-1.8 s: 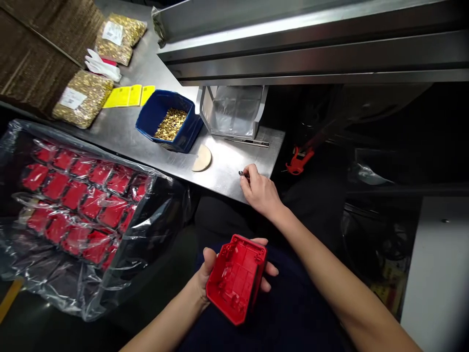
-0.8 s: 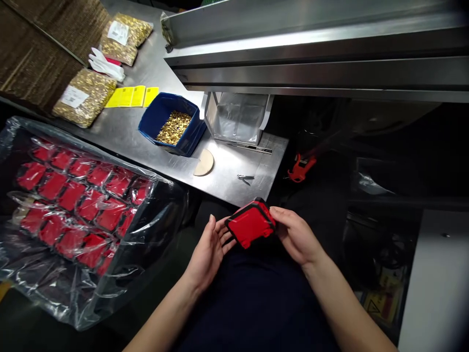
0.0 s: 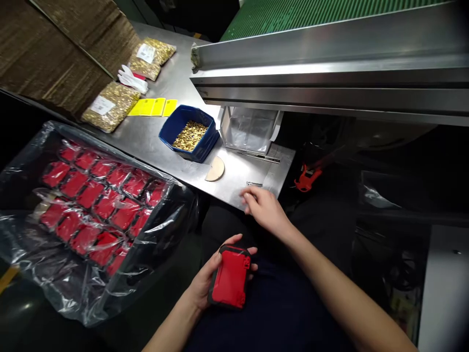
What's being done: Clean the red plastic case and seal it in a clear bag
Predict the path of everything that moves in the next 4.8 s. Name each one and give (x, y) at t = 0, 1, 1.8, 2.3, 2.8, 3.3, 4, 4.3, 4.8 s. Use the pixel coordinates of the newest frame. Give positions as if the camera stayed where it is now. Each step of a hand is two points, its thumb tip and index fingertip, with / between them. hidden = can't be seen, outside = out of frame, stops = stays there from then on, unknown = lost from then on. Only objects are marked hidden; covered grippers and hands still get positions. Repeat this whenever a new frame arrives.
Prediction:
red and black plastic case: (231, 278) (231, 260) stops
beige half-round pad: (215, 169) (242, 268) (243, 259) (239, 253) (236, 255) (238, 263) (243, 251) (245, 251) (235, 255)
left hand: (221, 253)/(240, 237) (226, 233)/(237, 228) stops
right hand: (246, 196)/(237, 198) (248, 271)/(248, 269) (245, 263)/(249, 263) (245, 263)/(249, 261) stops

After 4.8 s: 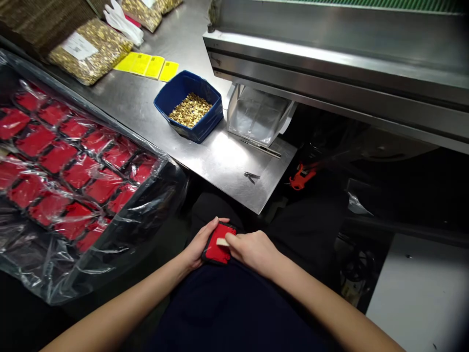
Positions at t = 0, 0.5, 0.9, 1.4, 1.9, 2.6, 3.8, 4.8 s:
red and black plastic case: (220, 244) (220, 244) (216, 246) (213, 249) (190, 250) (210, 250) (252, 191) (264, 173)
beige half-round pad: (223, 242) (223, 248) (223, 167) (220, 161) stops
orange air blow gun: (303, 177) (303, 177) (303, 177) (292, 181) (227, 261) (244, 229) (296, 175) (302, 174)
left hand: (219, 218)/(230, 221) (219, 217)/(228, 221) (210, 218)/(225, 219) (206, 226)/(223, 220) (193, 238)/(196, 222) (204, 262)/(216, 219) (240, 183)/(236, 176) (267, 108)/(258, 116)
right hand: (233, 250)/(235, 247) (232, 252)/(235, 249) (232, 163)/(242, 162) (300, 180)/(292, 174) (222, 273)/(238, 259) (238, 250)/(256, 235) (310, 178)/(303, 165) (328, 199)/(322, 193)

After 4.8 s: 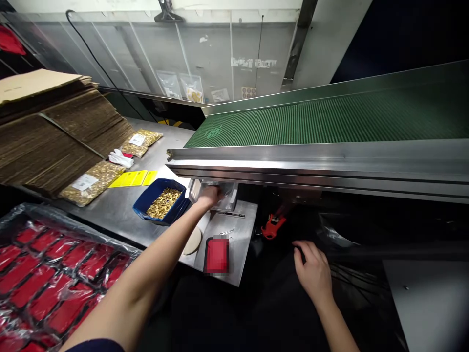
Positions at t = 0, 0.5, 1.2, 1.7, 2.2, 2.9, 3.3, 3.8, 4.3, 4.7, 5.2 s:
red and black plastic case: (217, 255) (217, 255) (217, 255) (217, 255) (217, 255) (195, 328) (204, 336) (215, 333) (236, 308) (220, 316) (211, 351)
small clear plastic bag: (222, 197) (222, 195) (244, 271) (246, 268) (181, 313) (194, 305) (215, 307) (227, 307) (242, 292) (230, 300) outside
left hand: (225, 186)/(222, 192) (223, 187)/(219, 192) (245, 261)/(245, 257) (231, 258)/(236, 253) (180, 323)/(171, 336) (186, 306)/(187, 313) (208, 307)/(212, 310) (219, 304)/(221, 312) (228, 303)/(225, 314) (241, 345)/(241, 351) outside/(235, 305)
right hand: (298, 250)/(293, 243) (297, 248)/(292, 243) (249, 252)/(258, 266) (269, 278)/(266, 280) (224, 280)/(218, 283) (224, 346)/(217, 345) outside (233, 346)/(231, 350) (242, 313)/(241, 320) (231, 334)/(229, 338) outside

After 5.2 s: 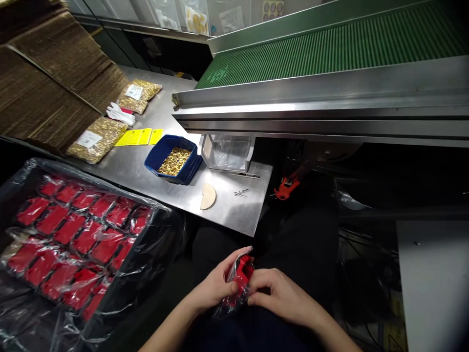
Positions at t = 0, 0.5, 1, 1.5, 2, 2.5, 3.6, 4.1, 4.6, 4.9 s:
red and black plastic case: (240, 277) (251, 280) (235, 294) (233, 277) (230, 285) (234, 273) (231, 280) (217, 279) (220, 281) (233, 275)
small clear plastic bag: (237, 285) (249, 281) (241, 288) (245, 275) (235, 280) (239, 274) (234, 273) (223, 273) (227, 268) (241, 264)
left hand: (238, 286)/(250, 248) (256, 315)/(258, 250) (246, 309)/(264, 271) (248, 297)/(260, 271) (241, 274)/(243, 263) (252, 306)/(248, 253) (240, 269)/(239, 259) (214, 272)/(223, 252) (236, 293)/(219, 241) (245, 297)/(231, 239)
right hand: (250, 306)/(248, 304) (266, 274)/(267, 278) (263, 266)/(254, 267) (254, 262)/(251, 261) (247, 262)/(243, 261) (236, 268)/(245, 291) (235, 271)/(238, 288) (236, 270)/(234, 273) (222, 278)/(226, 271) (236, 278)/(242, 270)

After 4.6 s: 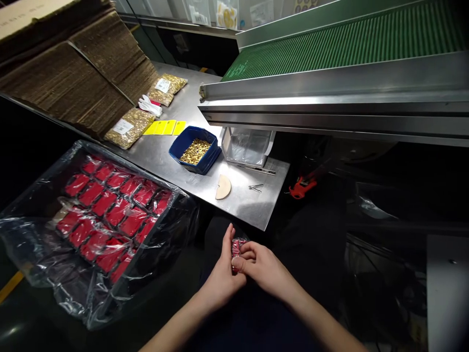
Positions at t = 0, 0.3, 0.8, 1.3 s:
red and black plastic case: (238, 254) (251, 253) (262, 246) (242, 269)
small clear plastic bag: (238, 253) (251, 251) (263, 244) (243, 266)
left hand: (245, 277)/(231, 228) (253, 282)/(243, 228) (265, 279)/(259, 226) (246, 267)/(247, 249)
right hand: (234, 261)/(237, 256) (246, 264)/(251, 258) (266, 253)/(264, 256) (255, 255)/(251, 245)

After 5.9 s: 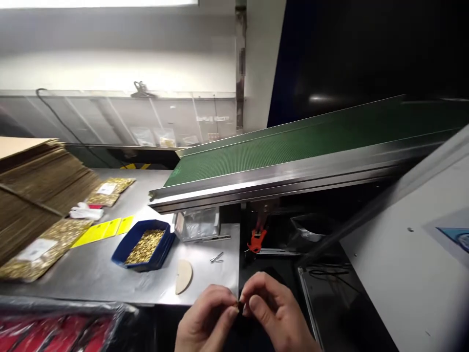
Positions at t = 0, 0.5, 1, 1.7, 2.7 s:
small brass inserts: (240, 306) (240, 312) (243, 308) (242, 321) (241, 314)
right hand: (247, 300)/(241, 301) (240, 313)/(239, 315) (245, 304)/(245, 308) (246, 315)/(245, 323) (244, 318)/(245, 320)

